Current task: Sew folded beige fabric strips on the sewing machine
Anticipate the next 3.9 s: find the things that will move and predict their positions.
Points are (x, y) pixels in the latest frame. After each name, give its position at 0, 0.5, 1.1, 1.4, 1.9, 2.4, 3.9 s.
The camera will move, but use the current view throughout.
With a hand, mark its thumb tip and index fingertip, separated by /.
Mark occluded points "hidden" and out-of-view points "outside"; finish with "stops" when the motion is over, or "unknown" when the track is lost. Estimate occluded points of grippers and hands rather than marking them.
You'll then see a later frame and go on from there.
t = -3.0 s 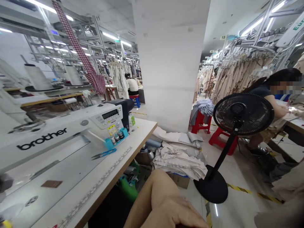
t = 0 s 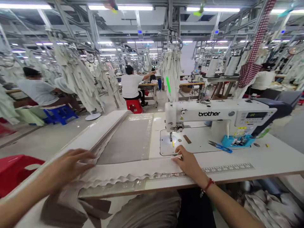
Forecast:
long beige fabric strip: (128, 171) (129, 165) (134, 161) (132, 163) (124, 167) (127, 171) (130, 160)
left hand: (100, 161)/(98, 160) (177, 159)/(175, 159) (181, 166)/(177, 166) (181, 169)/(176, 169) (178, 173)/(172, 172) (173, 199)/(172, 189) (164, 137)/(164, 139)
right hand: (176, 157)/(176, 152) (195, 160)/(193, 157) (195, 169)/(192, 168) (192, 172)/(187, 172) (187, 181)/(183, 172) (180, 181)/(173, 181) (165, 151)/(167, 160)

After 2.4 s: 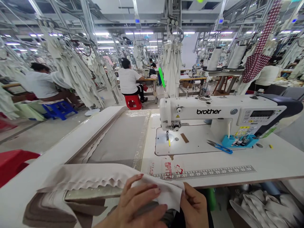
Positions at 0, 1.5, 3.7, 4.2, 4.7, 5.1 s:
long beige fabric strip: (112, 176) (120, 161) (134, 149) (135, 148) (135, 147) (134, 144)
left hand: (163, 209)/(163, 197) (158, 137)/(158, 138) (165, 143)/(162, 146) (166, 143)/(162, 146) (165, 145)/(161, 146) (162, 139)/(166, 141)
right hand: (172, 189)/(164, 188) (159, 152)/(161, 161) unknown

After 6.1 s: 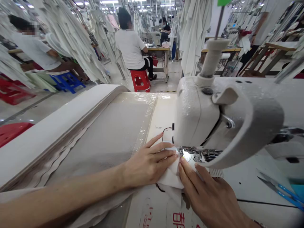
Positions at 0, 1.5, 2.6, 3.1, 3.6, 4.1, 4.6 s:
long beige fabric strip: (102, 206) (98, 218) (120, 182) (111, 219) (100, 215) (83, 213) hidden
left hand: (168, 162)/(178, 158) (183, 179)/(171, 179) (180, 189)/(184, 193) (180, 185)/(185, 183) (173, 169)/(182, 169) (165, 149)/(164, 138) (92, 196)/(84, 206)
right hand: (195, 182)/(179, 167) (199, 190)/(180, 186) (196, 210)/(184, 206) (201, 189)/(184, 177) (203, 181)/(183, 168) (201, 174)/(183, 163) (186, 198)/(172, 177)

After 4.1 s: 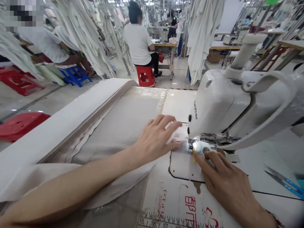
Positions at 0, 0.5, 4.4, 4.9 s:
long beige fabric strip: (112, 189) outside (183, 220) (182, 195)
left hand: (178, 141)/(177, 131) (139, 166)/(126, 176) (176, 182)/(191, 180) (183, 150)/(188, 147)
right hand: (214, 164)/(196, 154) (204, 181)/(191, 163) unknown

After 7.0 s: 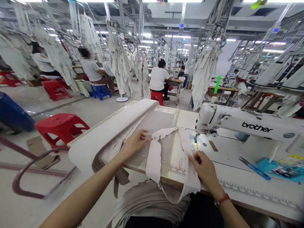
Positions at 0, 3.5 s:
long beige fabric strip: (183, 184) (186, 157)
left hand: (154, 137)/(151, 137) (168, 151)/(171, 154)
right hand: (190, 157)/(195, 161) (207, 168)/(205, 167)

